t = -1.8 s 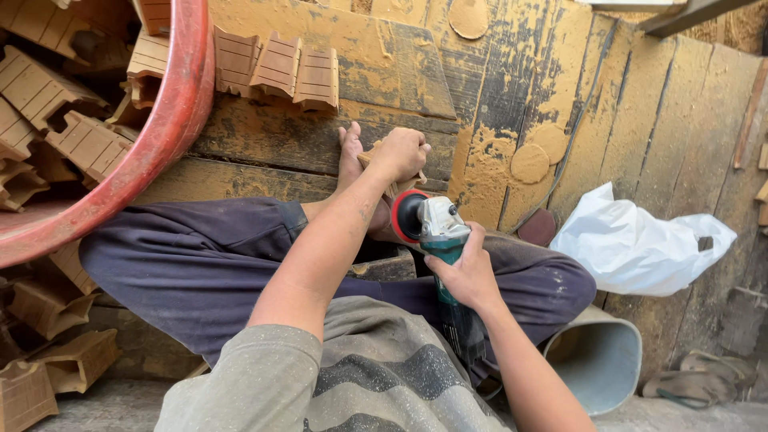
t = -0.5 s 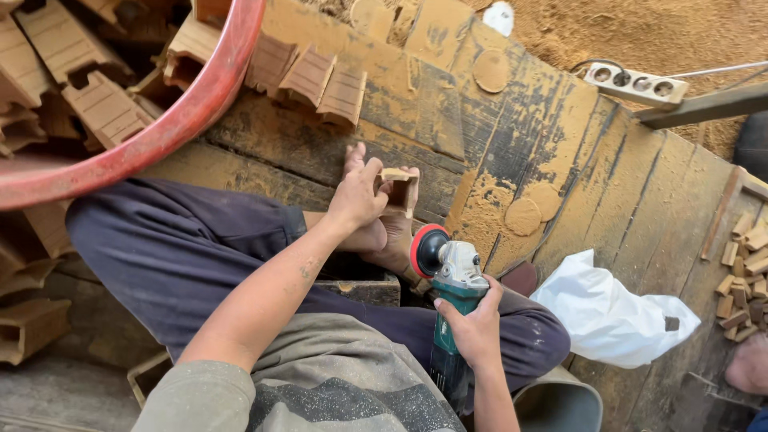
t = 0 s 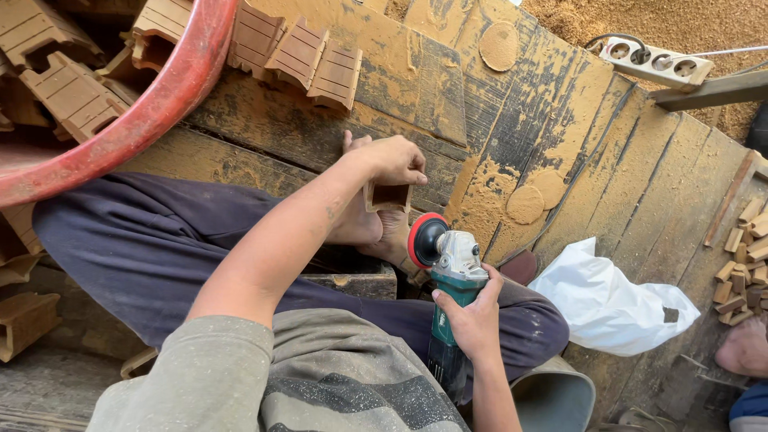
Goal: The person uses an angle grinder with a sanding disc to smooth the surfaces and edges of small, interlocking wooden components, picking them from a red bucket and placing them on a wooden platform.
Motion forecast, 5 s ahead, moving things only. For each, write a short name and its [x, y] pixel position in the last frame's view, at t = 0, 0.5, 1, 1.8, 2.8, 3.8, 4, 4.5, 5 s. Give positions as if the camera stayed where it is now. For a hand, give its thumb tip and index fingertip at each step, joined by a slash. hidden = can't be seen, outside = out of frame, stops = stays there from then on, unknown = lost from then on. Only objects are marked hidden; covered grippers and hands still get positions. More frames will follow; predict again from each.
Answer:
hollow grooved wooden block: [389, 193] [392, 177] [389, 189] [391, 194] [393, 201] stops
left hand: [430, 182]/[421, 179] [375, 176]/[369, 168] [393, 176]/[410, 171] [427, 181]/[422, 182] [431, 188]/[426, 187] [430, 191]/[426, 191] stops
right hand: [437, 293]/[481, 267] [440, 295]/[484, 269] [442, 299]/[485, 273] [432, 281]/[480, 252] [422, 284]/[468, 259] stops

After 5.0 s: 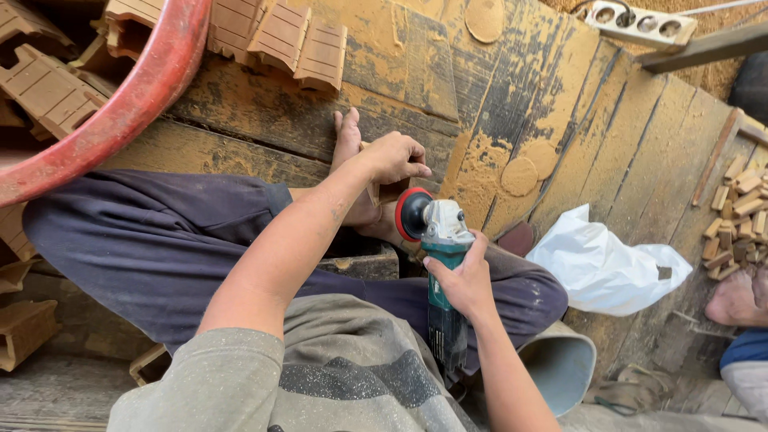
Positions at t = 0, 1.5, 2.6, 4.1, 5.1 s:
teal angle grinder with red sanding disc: [446, 256] [433, 258] [434, 263] [459, 272] [454, 273]
hollow grooved wooden block: [389, 187] [393, 173] [392, 176] [393, 184] [387, 164]
left hand: [428, 173]/[422, 173] [427, 150]/[416, 156] [430, 155]/[419, 160] [417, 178]/[418, 166] [372, 165]/[373, 148]
right hand: [426, 263]/[468, 236] [412, 266]/[452, 229] [413, 268]/[453, 235] [442, 272]/[486, 248] [435, 276]/[479, 245]

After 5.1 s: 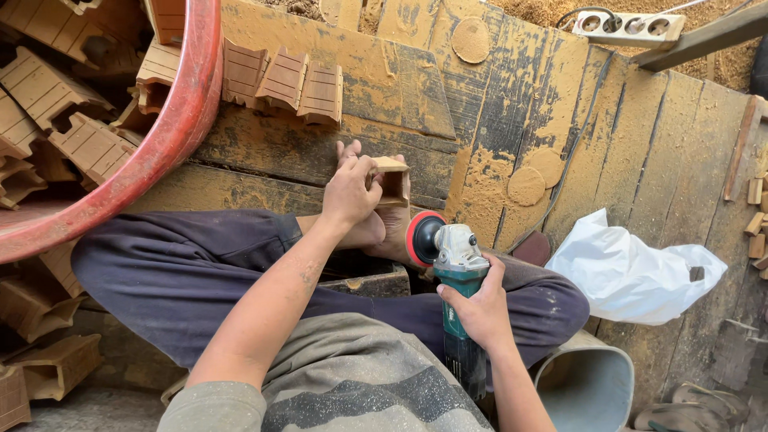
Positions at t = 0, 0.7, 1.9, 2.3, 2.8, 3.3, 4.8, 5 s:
teal angle grinder with red sanding disc: [461, 281] [458, 266] [453, 258] [453, 259] [448, 255] [463, 269] [435, 265] [432, 268]
left hand: [375, 183]/[374, 167] [416, 174]/[408, 178] [421, 172]/[410, 177] [421, 172]/[410, 177] [422, 171]/[411, 176] [422, 166]/[413, 174] [427, 162]/[418, 173] [427, 161]/[418, 173]
right hand: [440, 283]/[484, 252] [438, 270]/[480, 241] [433, 262]/[474, 236] [433, 263]/[473, 237] [430, 261]/[470, 235] [443, 269]/[487, 244] [414, 275]/[455, 239] [411, 276]/[451, 241]

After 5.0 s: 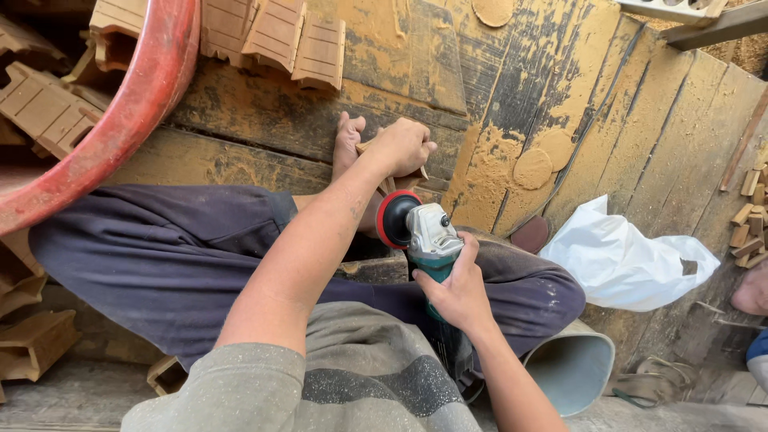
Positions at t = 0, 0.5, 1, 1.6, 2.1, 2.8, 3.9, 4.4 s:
teal angle grinder with red sanding disc: [436, 263] [444, 264] [445, 262] [438, 263] [441, 263] [466, 272] [472, 284] [447, 252]
hollow grooved wooden block: [394, 169] [395, 169] [393, 166] [394, 167] [394, 167] [400, 179] [387, 184] [378, 167]
left hand: [435, 141]/[423, 154] [434, 142]/[425, 154] [434, 144]/[426, 155] [435, 144]/[427, 155] [435, 145]/[427, 155] [428, 153]/[412, 165] [362, 194]/[395, 166] [390, 177]/[387, 137]
right hand: [414, 271]/[457, 234] [423, 270]/[468, 233] [422, 271]/[466, 237] [416, 271]/[460, 234] [421, 271]/[463, 236] [446, 275]/[492, 245] [454, 285]/[500, 254] [427, 259]/[472, 221]

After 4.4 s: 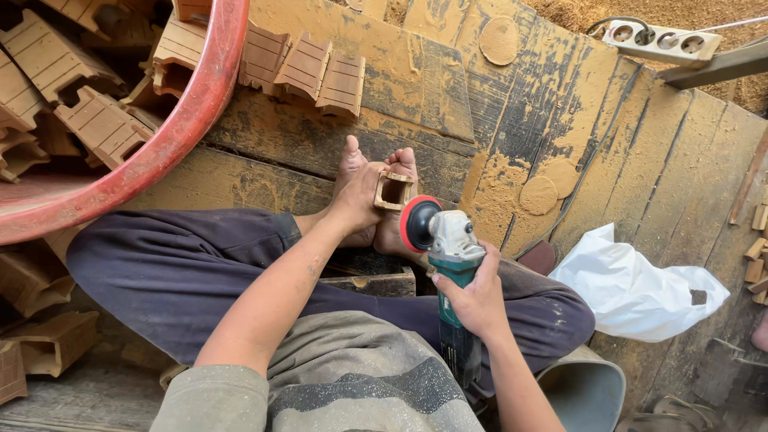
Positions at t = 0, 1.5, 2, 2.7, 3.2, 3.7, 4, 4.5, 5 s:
teal angle grinder with red sanding disc: [455, 270] [448, 240] [484, 261] [493, 290] [490, 286] [455, 270] [442, 267] [469, 266] [444, 249]
hollow grooved wooden block: [392, 191] [392, 198] [400, 198] [398, 219] [394, 188] [393, 195] stops
left hand: [402, 200]/[401, 163] [392, 215]/[396, 180] [385, 210]/[395, 175] [398, 248]/[397, 202] [402, 220]/[392, 173] [386, 214]/[393, 175] [387, 215]/[392, 178] [384, 221]/[398, 181] [378, 226]/[388, 204]
right hand: [436, 276]/[480, 242] [423, 250]/[469, 215] [462, 263]/[514, 239] [472, 287]/[524, 266] [470, 284]/[519, 262] [435, 277]/[477, 244] [423, 278]/[463, 243] [449, 273]/[495, 246] [425, 255]/[470, 222]

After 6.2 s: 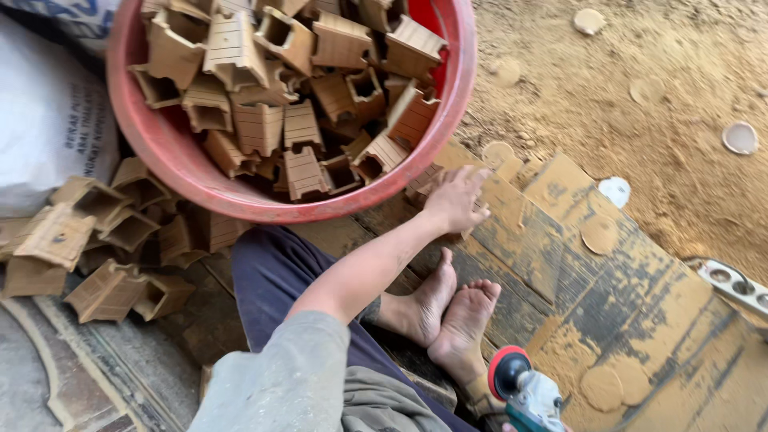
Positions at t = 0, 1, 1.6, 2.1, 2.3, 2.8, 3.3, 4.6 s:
teal angle grinder with red sanding disc: [534, 410] [523, 376] [531, 420] outside outside outside [512, 426] [503, 396]
hollow grooved wooden block: [412, 116] [408, 97] [485, 265] [480, 311] [476, 299] [469, 304] [476, 309] [471, 314]
left hand: [485, 208]/[484, 171] [405, 136]/[385, 92] [483, 291]/[516, 256] [475, 315]/[489, 297] [470, 297]/[479, 288] [469, 290]/[492, 296] [504, 306]/[497, 308] [510, 306]/[501, 311]
right hand: [488, 328]/[503, 321] [488, 275]/[485, 277] [505, 292]/[497, 285] outside outside outside/[558, 429] [494, 419]/[543, 410] [483, 392]/[531, 385]

